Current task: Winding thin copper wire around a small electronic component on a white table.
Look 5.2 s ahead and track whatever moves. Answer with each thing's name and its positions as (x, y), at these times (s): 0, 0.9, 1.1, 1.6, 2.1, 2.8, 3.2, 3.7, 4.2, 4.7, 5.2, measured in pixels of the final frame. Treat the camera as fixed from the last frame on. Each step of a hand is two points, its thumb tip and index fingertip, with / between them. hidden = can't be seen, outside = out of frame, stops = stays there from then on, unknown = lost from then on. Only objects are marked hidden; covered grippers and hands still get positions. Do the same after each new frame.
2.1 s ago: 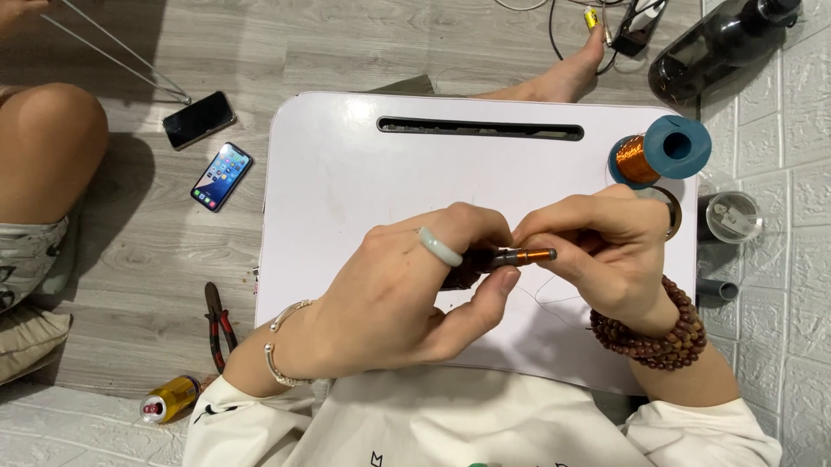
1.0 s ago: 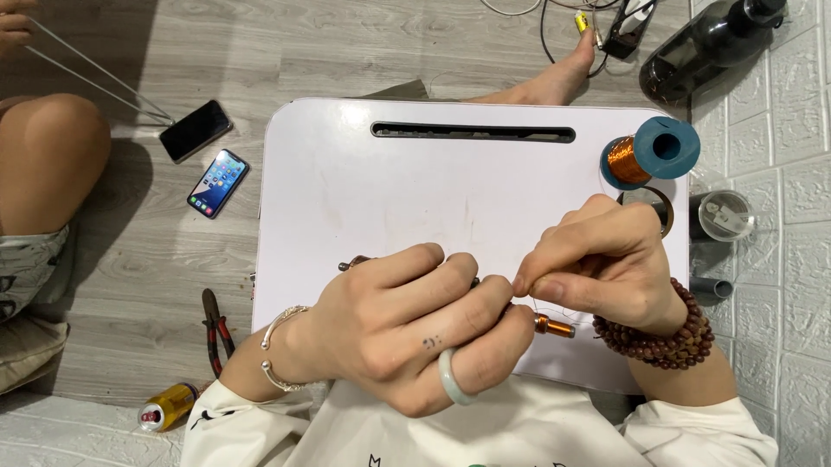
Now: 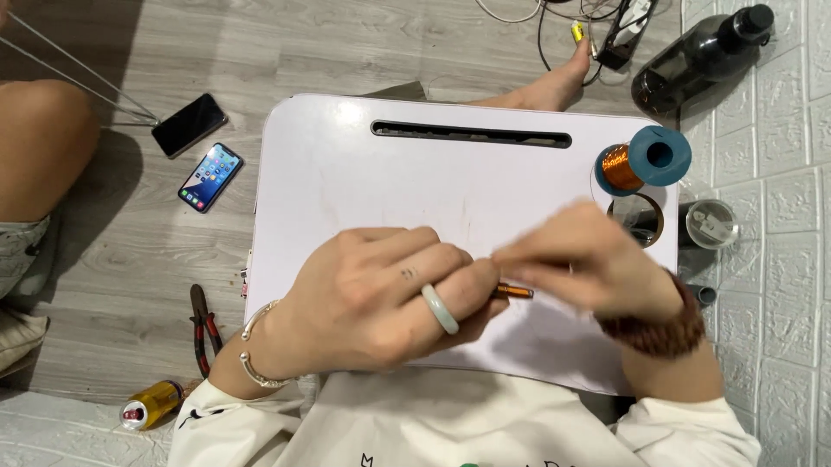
small motor armature with copper-wound shaft: (467, 288) (442, 239) (410, 238) (433, 296) (447, 318) (438, 298) (439, 304) (440, 310) (439, 317) (436, 311) (456, 276)
thin copper wire strand: (534, 268) (503, 316) (471, 263) (533, 248) (541, 236) (525, 230) (513, 239) (520, 239) (525, 241) (530, 242) (548, 228)
left hand: (502, 288)/(485, 268) (469, 242)/(462, 218) (443, 231)/(435, 216) (507, 298)/(495, 284) (518, 318)/(521, 315) (490, 297)/(485, 294) (490, 305)/(487, 304) (491, 311)/(491, 315) (491, 324)/(490, 326) (494, 308)/(495, 318) (474, 285)/(494, 261)
right hand: (509, 280)/(497, 271) (540, 351)/(530, 341) (500, 300)/(491, 301) (563, 160)/(560, 161) (586, 295)/(566, 205) (508, 321)/(504, 310) (510, 326)/(514, 319) (512, 336)/(514, 327) (513, 341)/(513, 332) (509, 334)/(513, 331) (508, 289)/(510, 278)

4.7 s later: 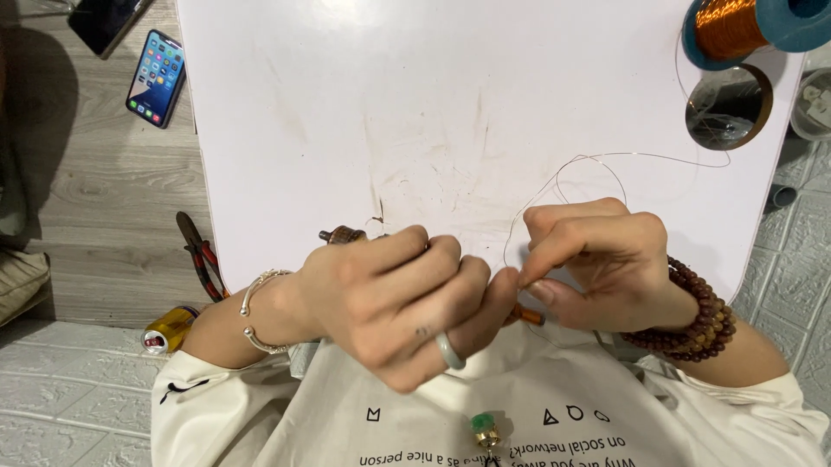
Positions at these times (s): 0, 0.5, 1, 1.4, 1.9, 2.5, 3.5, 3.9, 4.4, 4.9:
small motor armature with copper-wound shaft: (428, 275) (456, 226) (454, 210) (450, 206) (459, 218) (458, 223) (457, 223) (460, 247) stops
thin copper wire strand: (566, 165) (595, 138) (587, 138) (571, 153) (553, 143) (555, 133) (560, 134) (553, 129) (549, 133) (541, 138)
left hand: (508, 270)/(509, 284) (480, 239)/(510, 203) (480, 212)/(502, 178) (477, 207)/(497, 178) (480, 222)/(497, 204) (483, 227)/(501, 218) (478, 228)/(492, 219) (478, 256)/(499, 245) (483, 268)/(486, 259) (485, 261)/(488, 223)
right hand: (528, 290)/(534, 291) (531, 224)/(535, 213) (524, 225)/(524, 213) (524, 229)/(523, 222) (520, 223)/(520, 217) (518, 219)/(521, 209) (514, 226)/(519, 212) (519, 209)/(524, 205) (521, 225)/(522, 223) (518, 220)/(511, 212)

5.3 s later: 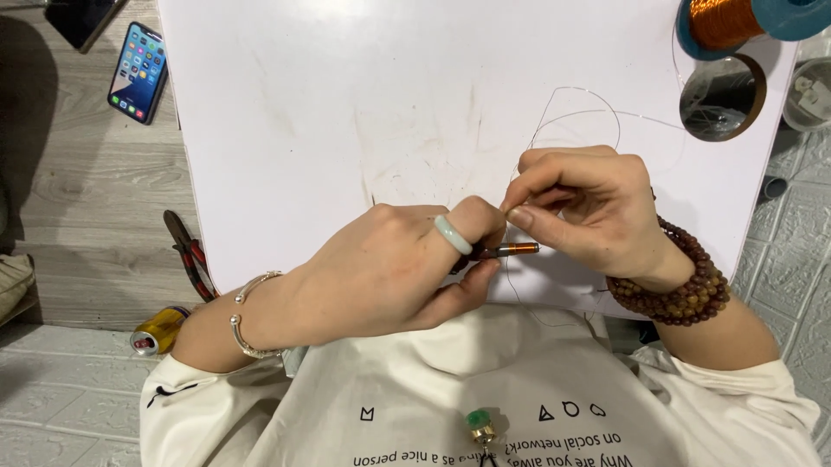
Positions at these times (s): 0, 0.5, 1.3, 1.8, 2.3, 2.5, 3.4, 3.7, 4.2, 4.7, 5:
small motor armature with copper-wound shaft: (467, 256) (467, 249) (439, 215) (461, 224) (464, 225) (462, 224) (469, 224) (467, 222) (469, 222) (471, 226) (471, 215)
thin copper wire strand: (538, 130) (539, 134) (514, 163) (553, 99) (571, 114) (582, 92) (592, 109) (593, 96) (588, 97) (603, 102) (594, 91)
left hand: (490, 264)/(480, 236) (486, 252)/(495, 220) (473, 227)/(488, 188) (495, 223)/(506, 193) (501, 227)/(509, 195) (502, 227)/(509, 196) (505, 223)/(506, 191) (504, 227)/(505, 191) (505, 224)/(503, 191) (505, 229)/(504, 194) (504, 216)/(501, 184)
right hand: (512, 218)/(508, 214) (522, 220)/(516, 212) (531, 158)/(526, 153) (514, 205)/(537, 199) (515, 209)/(541, 208) (516, 214)/(540, 209) (517, 214)/(540, 205) (510, 214)/(544, 203) (513, 208)/(542, 202) (514, 217)/(539, 205) (510, 209)/(537, 200)

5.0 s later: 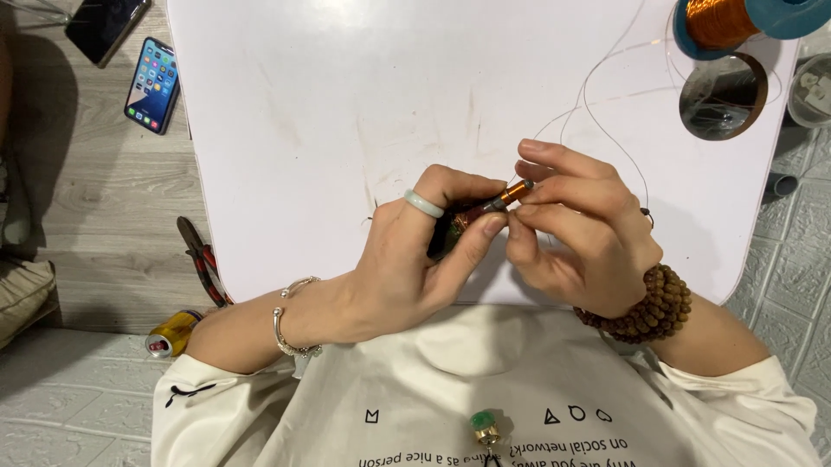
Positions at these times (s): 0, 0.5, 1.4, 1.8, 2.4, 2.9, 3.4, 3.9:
small motor armature with copper-wound shaft: (464, 222) (467, 225) (472, 227) (476, 227) (475, 229) (472, 235) (478, 239) (487, 240)
left hand: (496, 223)/(493, 191) (490, 229)/(495, 205) (493, 227)/(499, 199) (498, 226)/(498, 202) (502, 232)/(498, 200) (502, 238)/(492, 204) (513, 241)/(503, 207) (512, 243)/(513, 215)
right hand: (504, 215)/(529, 206) (513, 208)/(535, 204) (511, 205)/(534, 204) (512, 204)/(534, 209) (509, 217)/(532, 215) (510, 215)/(534, 210) (520, 224)/(542, 210) (517, 244)/(541, 218)

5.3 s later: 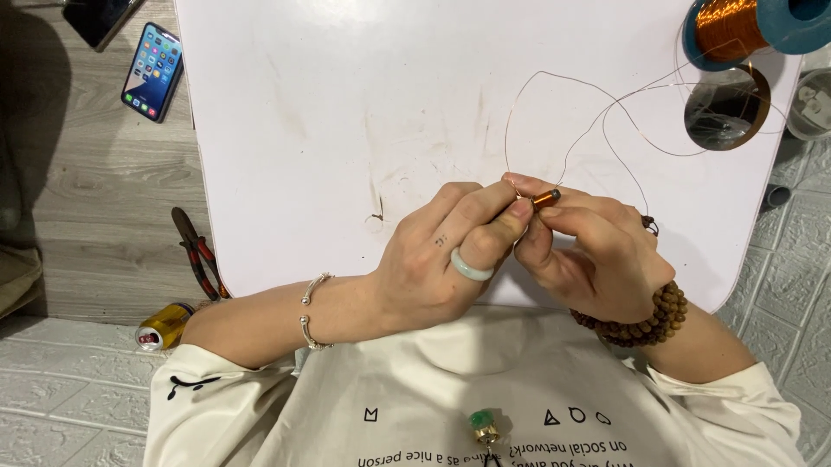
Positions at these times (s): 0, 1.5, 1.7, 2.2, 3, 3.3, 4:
small motor armature with copper-wound shaft: (496, 226) (494, 221) (496, 223) (494, 222) (497, 225) (481, 233) (480, 243)
thin copper wire strand: (614, 101) (606, 101) (611, 103) (605, 100) (615, 101) (619, 125) (596, 144)
left hand: (522, 220)/(522, 213) (524, 211)/(520, 209) (527, 212)/(520, 213) (526, 214)/(519, 215) (525, 225)/(527, 213) (516, 236)/(501, 212) (502, 233)/(514, 201)
right hand: (512, 233)/(535, 221) (516, 223)/(547, 213) (521, 228)/(556, 215) (520, 227)/(555, 212) (507, 250)/(534, 228) (584, 217)/(604, 209) (531, 218)/(547, 203)

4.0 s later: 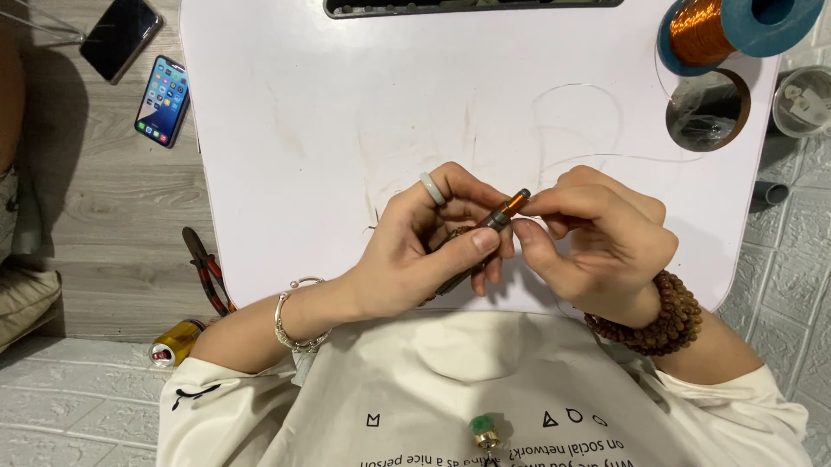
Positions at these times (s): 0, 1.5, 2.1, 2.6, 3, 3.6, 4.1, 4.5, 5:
small motor armature with copper-wound shaft: (467, 249) (461, 253) (461, 254) (462, 255) (464, 252) (457, 236) (452, 228) stops
thin copper wire strand: (578, 149) (560, 162) (557, 160) (558, 156) (560, 151) (557, 151) (560, 150) (554, 146) (574, 148)
left hand: (488, 239)/(500, 208) (480, 221)/(474, 225) (481, 219)/(478, 226) (481, 220)/(480, 222) (484, 223)/(483, 225) (489, 225)/(480, 231) (486, 220)/(484, 221) (485, 218)/(481, 222) (490, 223)/(482, 228)
right hand: (519, 224)/(533, 209) (513, 218)/(523, 211) (511, 221)/(525, 215) (512, 223)/(531, 220) (508, 226)/(531, 223) (502, 228)/(529, 221) (507, 212)/(523, 209) (502, 214)/(518, 214) (498, 221)/(521, 215)

